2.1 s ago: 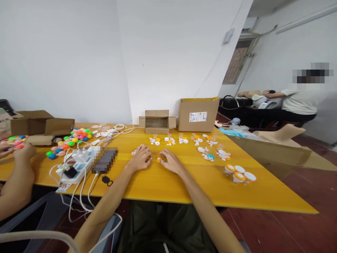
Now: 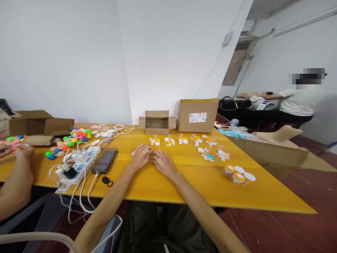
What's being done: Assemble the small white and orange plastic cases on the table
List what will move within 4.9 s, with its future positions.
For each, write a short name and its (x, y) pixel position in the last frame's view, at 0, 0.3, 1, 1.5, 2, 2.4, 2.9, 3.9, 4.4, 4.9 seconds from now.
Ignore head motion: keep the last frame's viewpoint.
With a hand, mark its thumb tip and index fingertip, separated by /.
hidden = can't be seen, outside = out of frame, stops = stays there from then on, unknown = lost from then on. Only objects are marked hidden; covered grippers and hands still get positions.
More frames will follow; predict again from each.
left hand: (149, 151)/(152, 152) (151, 153)/(154, 153) (158, 160)/(160, 159) (160, 162)/(160, 161) (160, 162)/(159, 163) (160, 162)/(160, 163) (160, 162)/(159, 162) (158, 161)/(158, 159) (157, 161)/(159, 158) (148, 160)/(150, 161)
right hand: (152, 160)/(149, 162) (155, 157)/(153, 160) (160, 158)/(158, 160) (159, 159)/(157, 162) (160, 160)/(157, 162) (161, 159)/(157, 162) (161, 159)/(158, 161) (165, 155)/(161, 153) (162, 158)/(158, 156) (159, 161)/(155, 158)

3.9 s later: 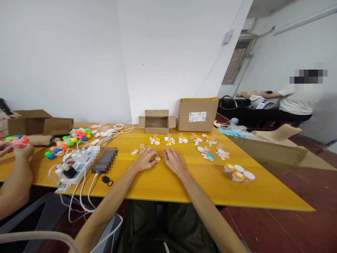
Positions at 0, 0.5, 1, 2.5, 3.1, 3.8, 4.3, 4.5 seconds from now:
left hand: (158, 160)/(158, 159) (157, 160)/(159, 157) (148, 160)/(150, 160) (151, 156)/(153, 159) (157, 160)/(157, 161) stops
right hand: (165, 155)/(161, 152) (162, 157)/(157, 155) (158, 160)/(155, 157) (156, 160)/(155, 157) (158, 159)/(157, 160) stops

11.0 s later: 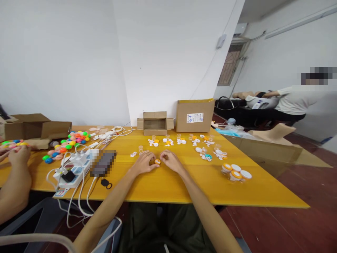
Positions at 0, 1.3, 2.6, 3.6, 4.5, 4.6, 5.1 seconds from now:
left hand: (159, 165)/(155, 163) (154, 157)/(156, 160) (156, 160)/(158, 164) stops
right hand: (161, 159)/(159, 160) (157, 165)/(156, 161) stops

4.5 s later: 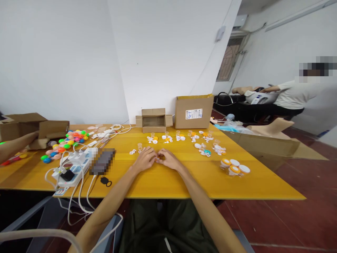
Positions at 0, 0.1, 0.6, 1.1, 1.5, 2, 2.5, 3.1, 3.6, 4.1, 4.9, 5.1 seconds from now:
right hand: (155, 161)/(156, 160) (156, 161)/(156, 160) (156, 162)/(156, 160) (155, 162)/(156, 160) (155, 162)/(156, 160) (155, 161)/(156, 160) (157, 156)/(157, 151) (163, 146)/(163, 137) (159, 154)/(156, 148) (159, 157)/(155, 149) (155, 161)/(152, 155) (156, 159)/(152, 151)

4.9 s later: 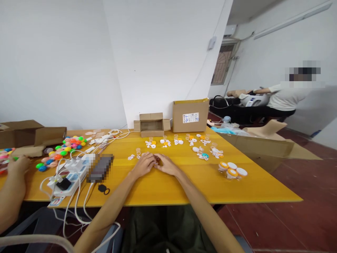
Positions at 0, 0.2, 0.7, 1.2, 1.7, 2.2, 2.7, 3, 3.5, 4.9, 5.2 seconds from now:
right hand: (154, 167)/(151, 160) (155, 164)/(151, 155) (168, 150)/(169, 138) (162, 162)/(155, 152) (154, 167)/(150, 156) (154, 167)/(149, 155) (172, 166)/(165, 158) (170, 166)/(162, 160) (165, 163)/(159, 158) (181, 180)/(175, 174) (172, 179)/(165, 173)

